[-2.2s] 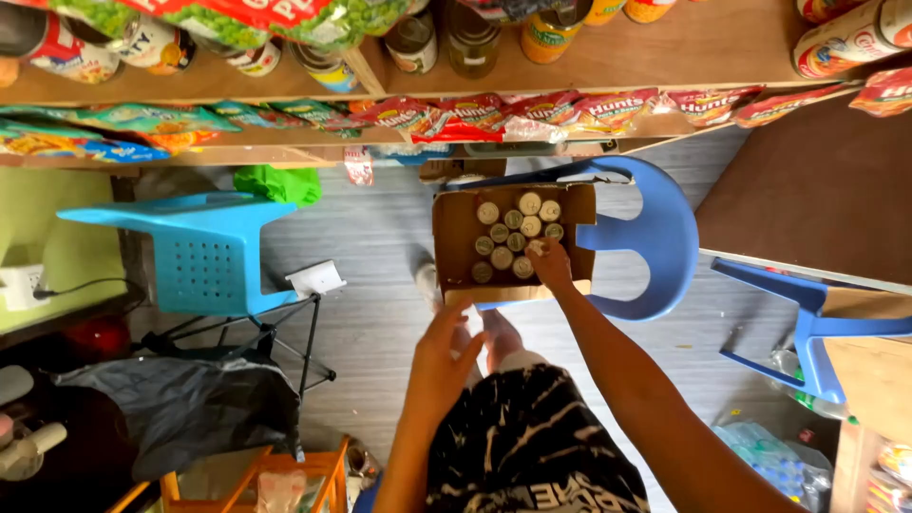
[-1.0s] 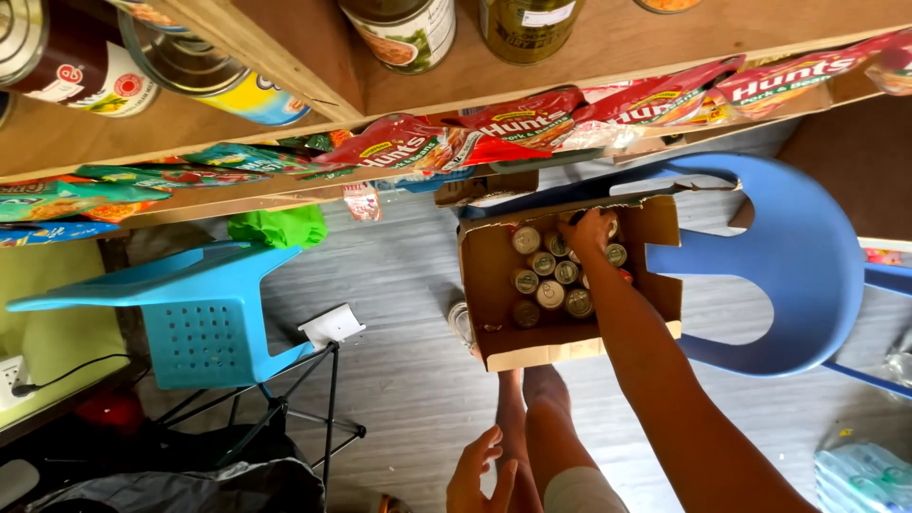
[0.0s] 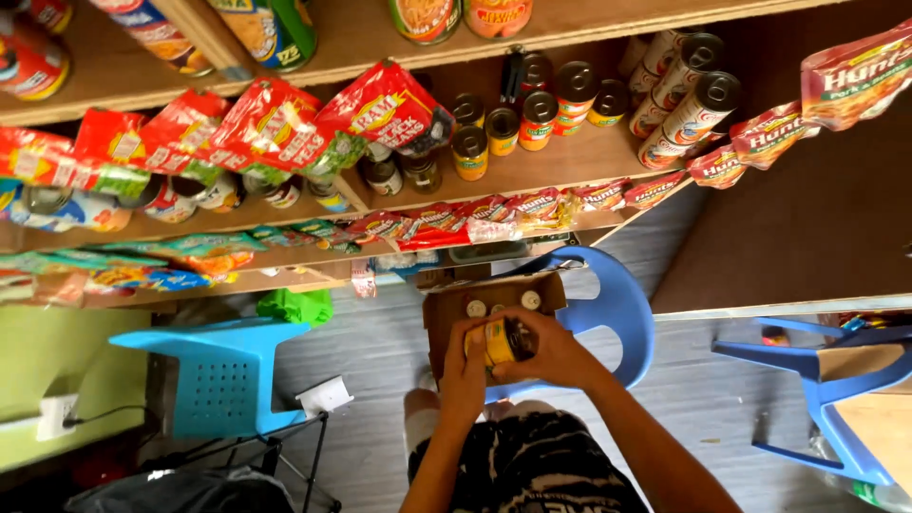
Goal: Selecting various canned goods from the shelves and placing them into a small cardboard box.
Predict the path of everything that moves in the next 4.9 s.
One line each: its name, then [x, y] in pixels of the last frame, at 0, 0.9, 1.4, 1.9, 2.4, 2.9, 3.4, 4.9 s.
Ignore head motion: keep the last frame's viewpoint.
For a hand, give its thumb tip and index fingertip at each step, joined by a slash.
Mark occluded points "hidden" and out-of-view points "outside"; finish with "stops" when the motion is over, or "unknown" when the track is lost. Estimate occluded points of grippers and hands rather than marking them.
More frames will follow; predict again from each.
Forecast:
short yellow can: [510, 339] [618, 176] [619, 167] [622, 147] [610, 152] stops
short yellow can: [482, 345] [471, 323] [473, 320] [470, 319] [462, 308] [454, 307] [467, 295] [473, 312]
left hand: [475, 332]/[486, 324] [442, 303]/[470, 294] [441, 300]/[470, 290] [437, 300]/[465, 290] [438, 304]/[456, 281] [411, 298]/[447, 275] [444, 306]/[445, 276] [489, 343]/[458, 289]
right hand: [498, 376]/[493, 319] [596, 189]/[645, 152] [612, 205]/[629, 184] [611, 170]/[621, 163] [597, 182]/[610, 175] [458, 343]/[450, 284] [475, 322]/[471, 279] [600, 129]/[594, 83]

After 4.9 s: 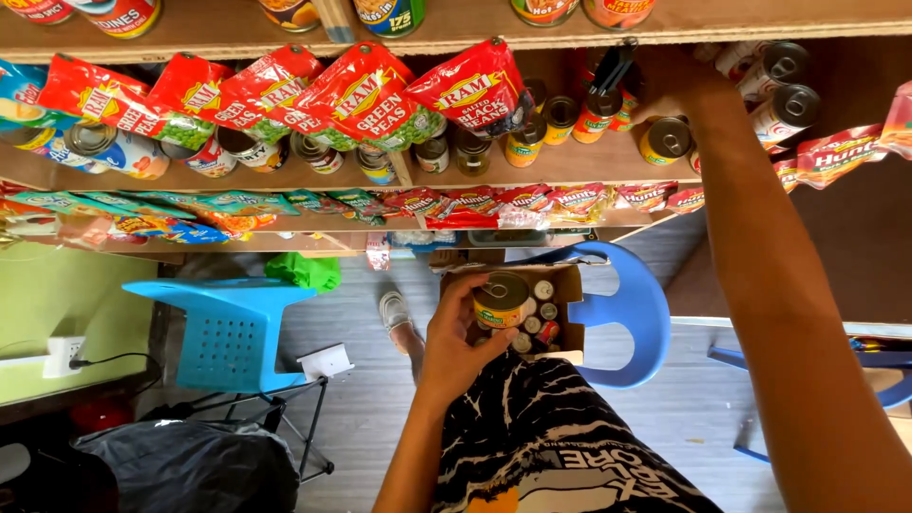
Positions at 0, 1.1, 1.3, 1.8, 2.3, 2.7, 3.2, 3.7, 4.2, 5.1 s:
wide red can: [627, 103] [632, 114] [629, 117] [634, 122] [639, 127] stops
slim red can: [597, 115] [597, 115] [597, 115] [596, 133] [596, 138] stops
left hand: [514, 333]/[487, 277] [515, 327]/[490, 270] [516, 328]/[492, 271] [516, 331]/[492, 274] [512, 333]/[487, 278] [513, 334]/[488, 278] [498, 328]/[469, 272] [502, 321]/[475, 264] [506, 322]/[479, 266] [517, 329]/[493, 273]
right hand: [636, 126]/[635, 78] [639, 150]/[634, 91] [630, 161]/[626, 90] [603, 150]/[598, 103] [605, 157]/[585, 118] [594, 79]/[601, 70] [611, 97]/[627, 66] [596, 103]/[605, 71] [612, 90]/[628, 55] [603, 68]/[631, 25]

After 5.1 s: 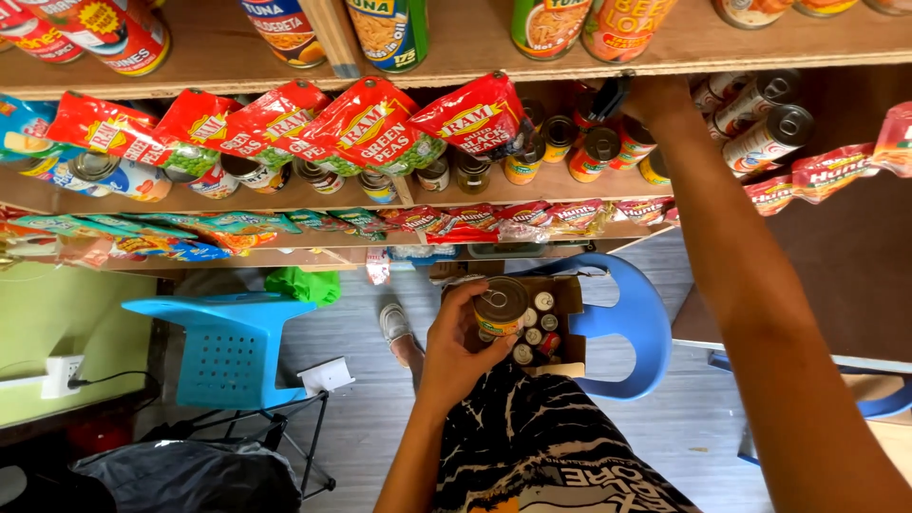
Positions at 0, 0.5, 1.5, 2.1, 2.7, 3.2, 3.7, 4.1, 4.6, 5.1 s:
short yellow can: [500, 308] [538, 304] [656, 166] [625, 256] [675, 75] [672, 85] [669, 95] [667, 103] stops
left hand: [512, 338]/[486, 284] [544, 338]/[524, 285] [542, 358]/[535, 321] [641, 285]/[629, 207] [667, 107]/[669, 32] [655, 132]/[671, 48] [678, 132]/[679, 53] [603, 157]/[641, 90] [601, 167]/[644, 83] [570, 187]/[593, 118]
right hand: [588, 79]/[613, 37] [543, 352]/[552, 283] [630, 177]/[684, 156] [594, 271]/[650, 238] [644, 304]/[690, 267] [639, 320]/[667, 287] [625, 316]/[649, 281] [609, 310]/[627, 276] [614, 314]/[631, 281] [618, 292]/[630, 265]

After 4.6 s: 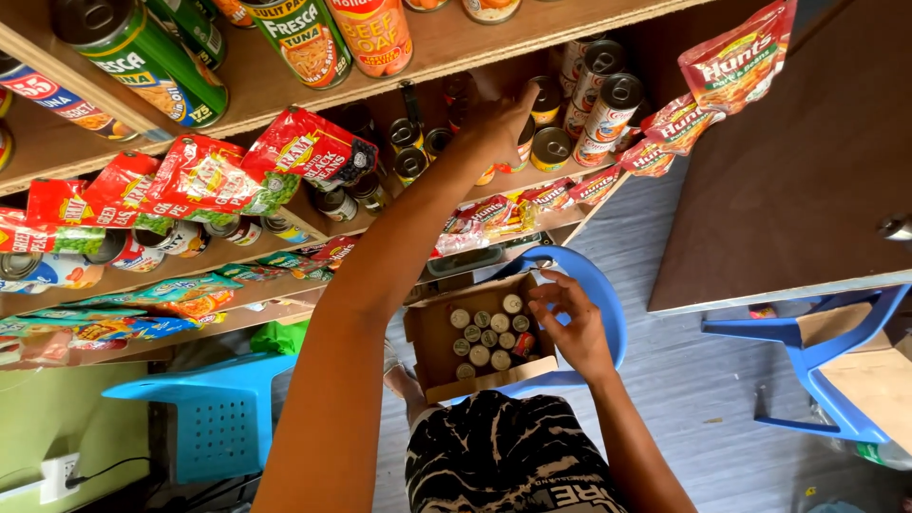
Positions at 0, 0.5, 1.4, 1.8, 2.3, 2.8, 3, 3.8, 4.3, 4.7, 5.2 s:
short red-orange can: [460, 318] [460, 318] [460, 318] [460, 318] [460, 318] [460, 318] [460, 318] [460, 318] [469, 316] [457, 312] [428, 376]
left hand: [509, 168]/[531, 82] [479, 192]/[482, 124] [449, 169]/[443, 128] [481, 162]/[452, 81] [525, 143]/[510, 97] [529, 163]/[517, 113] [503, 257]/[492, 230] [437, 414]/[435, 401] [425, 456]/[422, 446] [431, 470]/[427, 461] [432, 385]/[426, 368]
right hand: [535, 308]/[545, 273] [532, 286]/[538, 258] [513, 289]/[516, 263] [515, 291]/[518, 266] [516, 297]/[520, 270] [521, 304]/[525, 280] [520, 316]/[524, 295] [468, 348]/[475, 334] [458, 329]/[471, 308] [457, 320]/[455, 307] [433, 397]/[422, 360]

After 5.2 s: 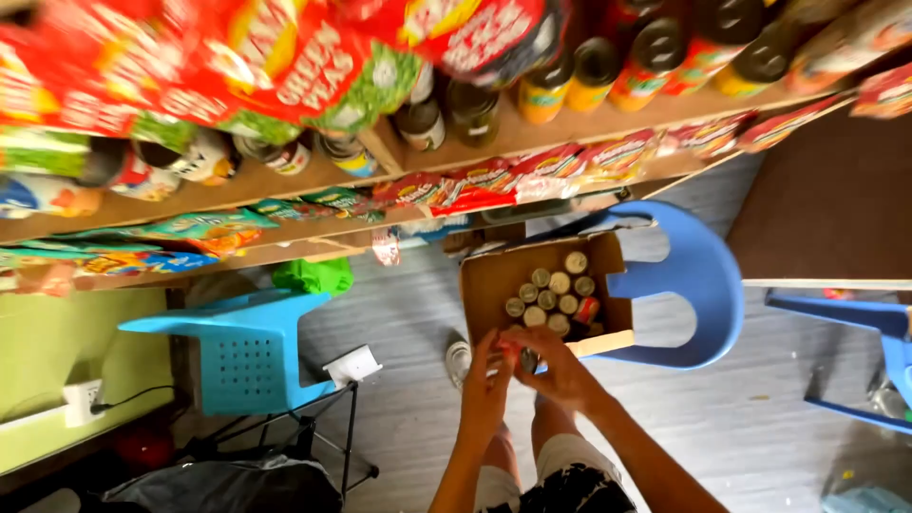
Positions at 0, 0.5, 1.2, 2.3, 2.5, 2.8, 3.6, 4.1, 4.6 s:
small red can: [506, 351] [520, 256] outside hidden hidden hidden hidden hidden hidden
short red-orange can: [527, 359] [606, 316] [704, 332] [812, 280] [840, 264] [723, 263] [790, 254] [848, 61] outside
left hand: [511, 357]/[499, 334] [532, 251]/[521, 229] outside unknown
right hand: [515, 374]/[506, 330] [572, 322]/[586, 249] [642, 321]/[656, 257] [712, 283]/[768, 214] [719, 276]/[773, 199] [679, 311]/[717, 206] [728, 275]/[733, 207] [775, 245]/[800, 177] [785, 254]/[794, 204]

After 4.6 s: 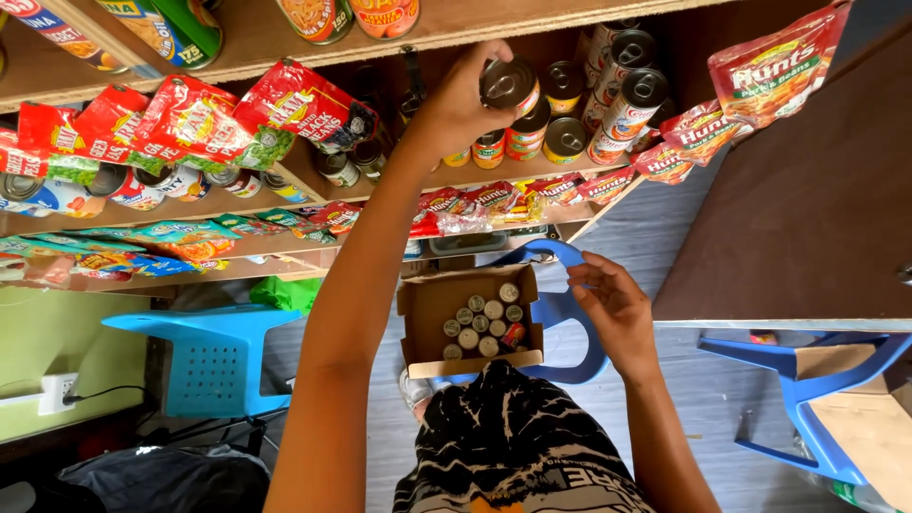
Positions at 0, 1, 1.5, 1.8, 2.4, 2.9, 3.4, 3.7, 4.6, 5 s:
short red-orange can: [509, 86] [527, 102] [535, 108] [527, 74] [522, 77] [505, 71] hidden hidden hidden hidden
left hand: [515, 118]/[506, 65] [556, 68]/[564, 39] [537, 139]/[539, 105] [537, 93]/[535, 53] [528, 105]/[526, 49] [528, 145]/[525, 116] [421, 368]/[424, 351] [406, 384]/[408, 369] [392, 420]/[392, 401] [393, 419]/[394, 402]
right hand: [577, 292]/[583, 257] [582, 310]/[588, 277] [568, 303]/[567, 276] [561, 306]/[559, 279] [567, 305]/[566, 277] [545, 303]/[544, 278] [494, 331]/[497, 324] [486, 344]/[491, 336] [445, 367]/[443, 363] [442, 362]/[439, 357]

